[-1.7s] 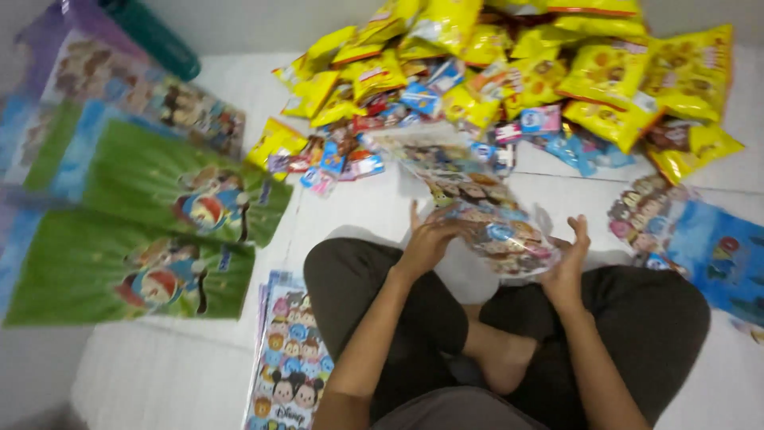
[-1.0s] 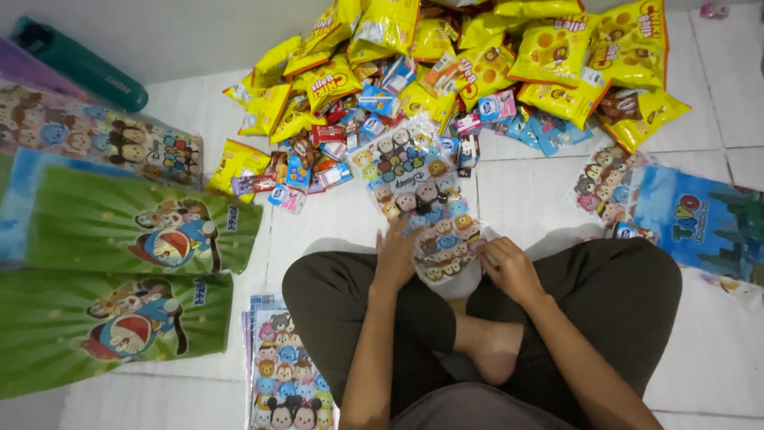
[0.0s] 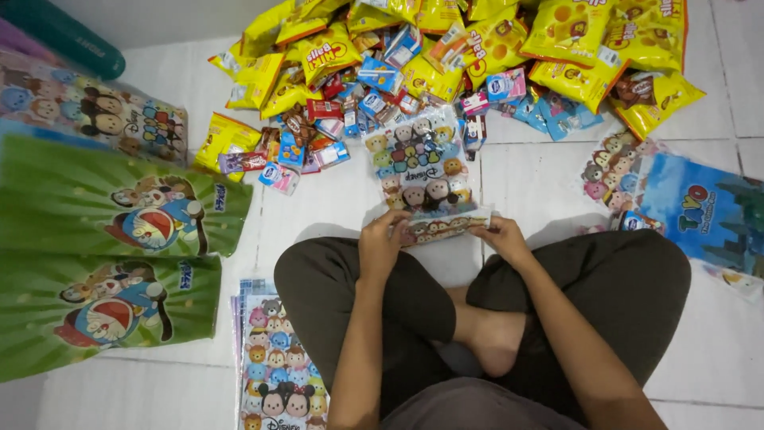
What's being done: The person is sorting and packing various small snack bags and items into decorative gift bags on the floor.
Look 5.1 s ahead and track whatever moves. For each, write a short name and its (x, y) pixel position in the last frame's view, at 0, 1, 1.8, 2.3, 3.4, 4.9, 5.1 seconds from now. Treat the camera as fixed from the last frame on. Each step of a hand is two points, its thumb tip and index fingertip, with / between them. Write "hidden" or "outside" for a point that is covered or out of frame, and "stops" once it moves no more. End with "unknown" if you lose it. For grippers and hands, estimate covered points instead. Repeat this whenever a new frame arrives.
Disney Tsum Tsum gift bag: (425, 177) (423, 174) (440, 157) (445, 167) (435, 170) stops
small blue and brown milk carton: hidden hidden (523, 137) (448, 213) (459, 230) stops
left hand: (405, 222)/(408, 216) (407, 223)/(408, 227) (396, 228)/(417, 204) (402, 234)/(422, 215) (387, 190)/(397, 180) (383, 197)/(386, 190) (384, 193)/(386, 187)
right hand: (469, 229)/(472, 227) (481, 226)/(469, 211) (523, 135)/(542, 128) (450, 237)/(459, 191) (519, 135)/(522, 107) (465, 204)/(438, 210) (460, 155)/(443, 152)

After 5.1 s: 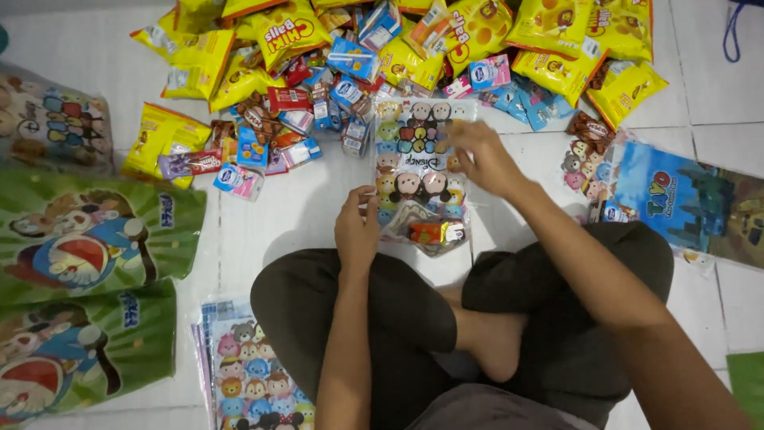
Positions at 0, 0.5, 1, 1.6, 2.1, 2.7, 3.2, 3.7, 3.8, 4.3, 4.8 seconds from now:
orange and white snack packet: (431, 30) (435, 23) (429, 39) (425, 227) (413, 231) (413, 231) (413, 231) hidden hidden hidden hidden
red snack packet: (289, 100) (289, 100) (289, 100) (289, 100) (289, 100) (281, 93) (400, 192) (421, 235) (418, 237) (418, 237) (409, 215)
left hand: (372, 198)/(373, 191) (372, 186)/(372, 180) (368, 186)/(370, 180) (370, 197)/(370, 191) (357, 190)/(355, 180) (286, 99)/(268, 90) (410, 196)/(400, 175) (444, 239)/(414, 219) (414, 228)/(408, 212) (391, 238)/(393, 233) (380, 219)/(380, 220)
right hand: (454, 153)/(436, 151) (423, 82)/(411, 42) (449, 54)/(454, 50) (439, 218)/(435, 215) (475, 207)/(454, 203) (499, 208)/(487, 198) (497, 213)/(487, 205) (486, 228)/(480, 215) (476, 234)/(473, 221) (463, 229)/(462, 226) (495, 204)/(497, 201)

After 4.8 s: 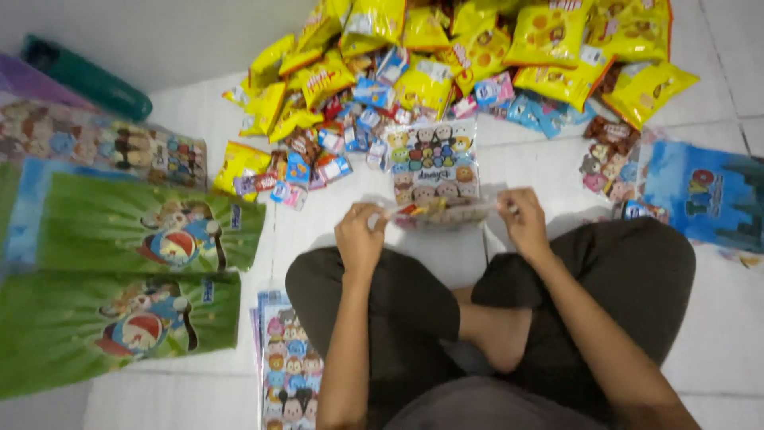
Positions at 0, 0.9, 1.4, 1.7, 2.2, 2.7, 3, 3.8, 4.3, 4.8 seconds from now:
Disney Tsum Tsum gift bag: (436, 174) (446, 189) (448, 189) (448, 163) (453, 155) (451, 140) (451, 145) (442, 165) (436, 168) (445, 174)
left hand: (385, 215)/(384, 216) (345, 173)/(338, 176) (424, 250)/(392, 202) (444, 233)/(431, 215) (449, 235)/(434, 206) (441, 227)/(428, 196) (436, 228)/(425, 198) (422, 230)/(406, 219) (427, 233)/(415, 225) (432, 248)/(418, 228)
right hand: (497, 204)/(500, 201) (546, 123)/(555, 125) (480, 238)/(495, 202) (457, 235)/(468, 226) (456, 246)/(462, 217) (462, 242)/(468, 209) (461, 244)/(463, 211) (478, 235)/(487, 232) (471, 236)/(479, 234) (464, 235)/(476, 231)

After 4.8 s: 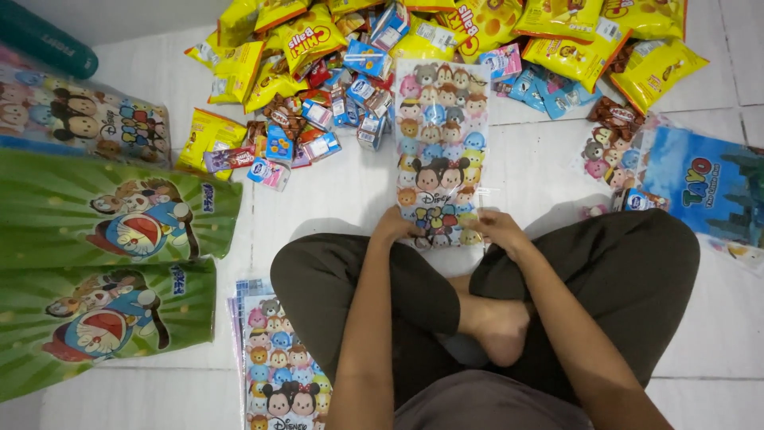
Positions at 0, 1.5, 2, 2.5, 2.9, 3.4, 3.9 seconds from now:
Disney Tsum Tsum gift bag: (442, 153) (465, 149) (459, 173) (466, 176) (465, 176) (467, 151) (464, 168)
left hand: (428, 233)/(411, 211) (419, 189)/(401, 205) (427, 184)/(416, 175) (409, 150)/(406, 149) (406, 165)/(405, 174) (426, 210)/(416, 199) (405, 216)/(404, 163)
right hand: (463, 221)/(474, 216) (497, 198)/(506, 202) (501, 193)/(514, 169) (533, 141)/(534, 139) (540, 150)/(502, 152) (499, 149)/(487, 89) (595, 1)/(619, 9)

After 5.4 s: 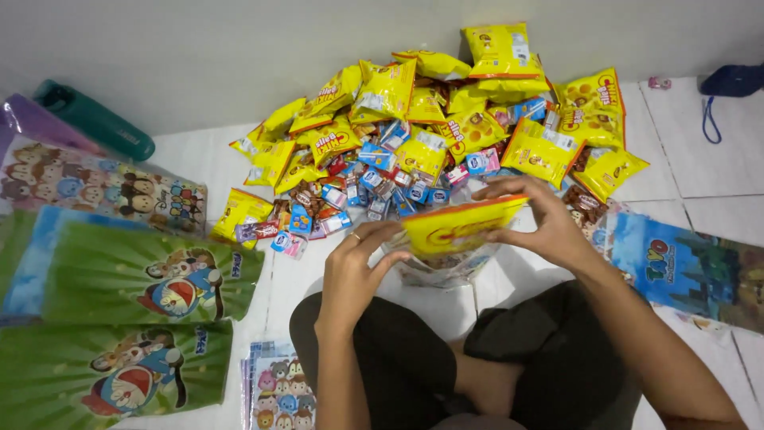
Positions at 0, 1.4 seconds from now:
Disney Tsum Tsum gift bag: (444, 257) (204, 216)
left hand: (409, 254)/(400, 228) (180, 234)/(182, 242)
right hand: (482, 236)/(488, 196) (513, 271)/(515, 264)

